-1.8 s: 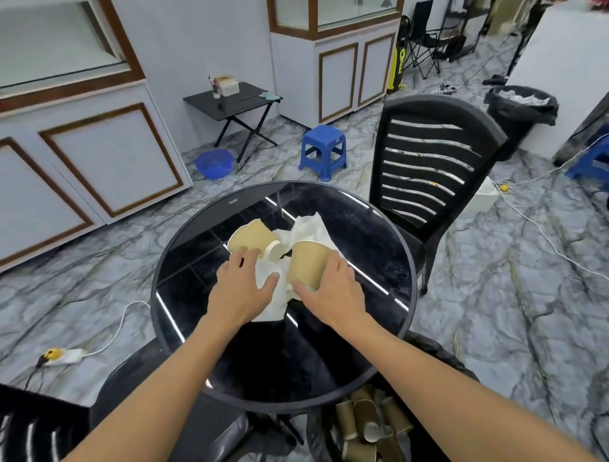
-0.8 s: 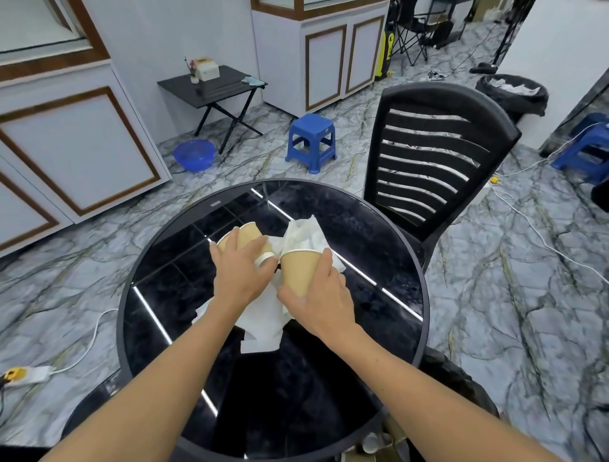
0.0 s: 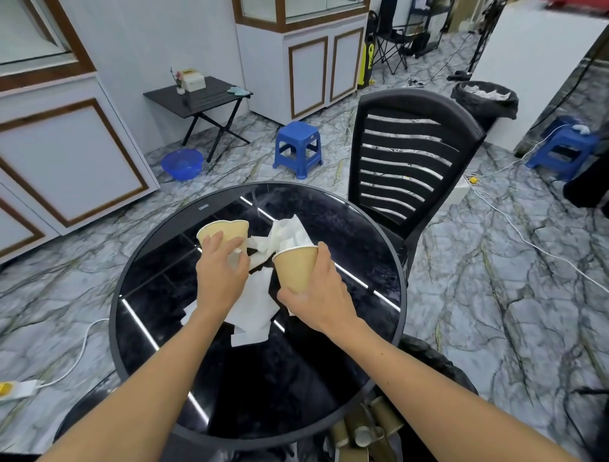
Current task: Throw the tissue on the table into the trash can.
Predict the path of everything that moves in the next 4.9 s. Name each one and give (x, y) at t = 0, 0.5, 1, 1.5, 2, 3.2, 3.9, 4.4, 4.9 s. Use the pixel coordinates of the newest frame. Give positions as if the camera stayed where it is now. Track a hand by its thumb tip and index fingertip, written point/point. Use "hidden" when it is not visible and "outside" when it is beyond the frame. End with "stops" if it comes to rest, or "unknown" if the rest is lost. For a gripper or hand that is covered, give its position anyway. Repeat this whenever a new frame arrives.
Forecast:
pair of brown paper cups: (225, 237) (265, 274) (372, 361) outside hidden hidden hidden hidden hidden
brown paper cup: (295, 269) (334, 291) (430, 361) (496, 461) hidden hidden hidden hidden hidden
wide white tissue: (252, 310) (252, 310) (252, 310) (252, 310) (252, 310) (252, 310) (253, 290) (250, 294) (259, 326)
crumpled white tissue: (287, 237) (287, 237) (287, 237) (287, 237) (287, 237) (287, 237) (280, 246) (284, 257) (314, 286)
left hand: (243, 253)/(244, 240) (276, 298)/(279, 278) (378, 392)/(384, 369) outside outside/(404, 461) (275, 368)/(261, 330) (265, 287)/(260, 265) (256, 282)/(254, 266) (276, 310)/(274, 289)
right hand: (280, 291)/(319, 240) (317, 312)/(359, 258) (415, 390)/(445, 345) outside/(506, 436) outside/(473, 437) (332, 319)/(346, 277) (266, 254)/(273, 227) (288, 252)/(282, 249) (324, 288)/(316, 285)

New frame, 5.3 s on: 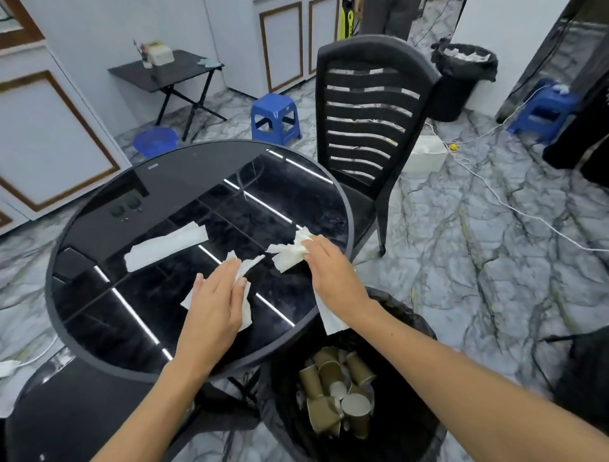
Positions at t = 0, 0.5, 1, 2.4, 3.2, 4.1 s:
wide white tissue: (228, 289) (294, 306) (337, 326) hidden hidden hidden
crumpled white tissue: (303, 255) (369, 291) (396, 323) hidden hidden hidden
long folded white tissue: (166, 246) (166, 246) (166, 246) (166, 246) (168, 247) (193, 249)
left hand: (240, 279)/(245, 261) (311, 297)/(314, 281) (365, 336)/(363, 316) (255, 352)/(241, 304) (192, 327)/(171, 298) (189, 326)/(168, 297)
right hand: (311, 256)/(301, 252) (382, 290)/(371, 280) (407, 327)/(404, 319) (318, 296)/(329, 258) (178, 251)/(190, 231) (198, 241)/(203, 236)

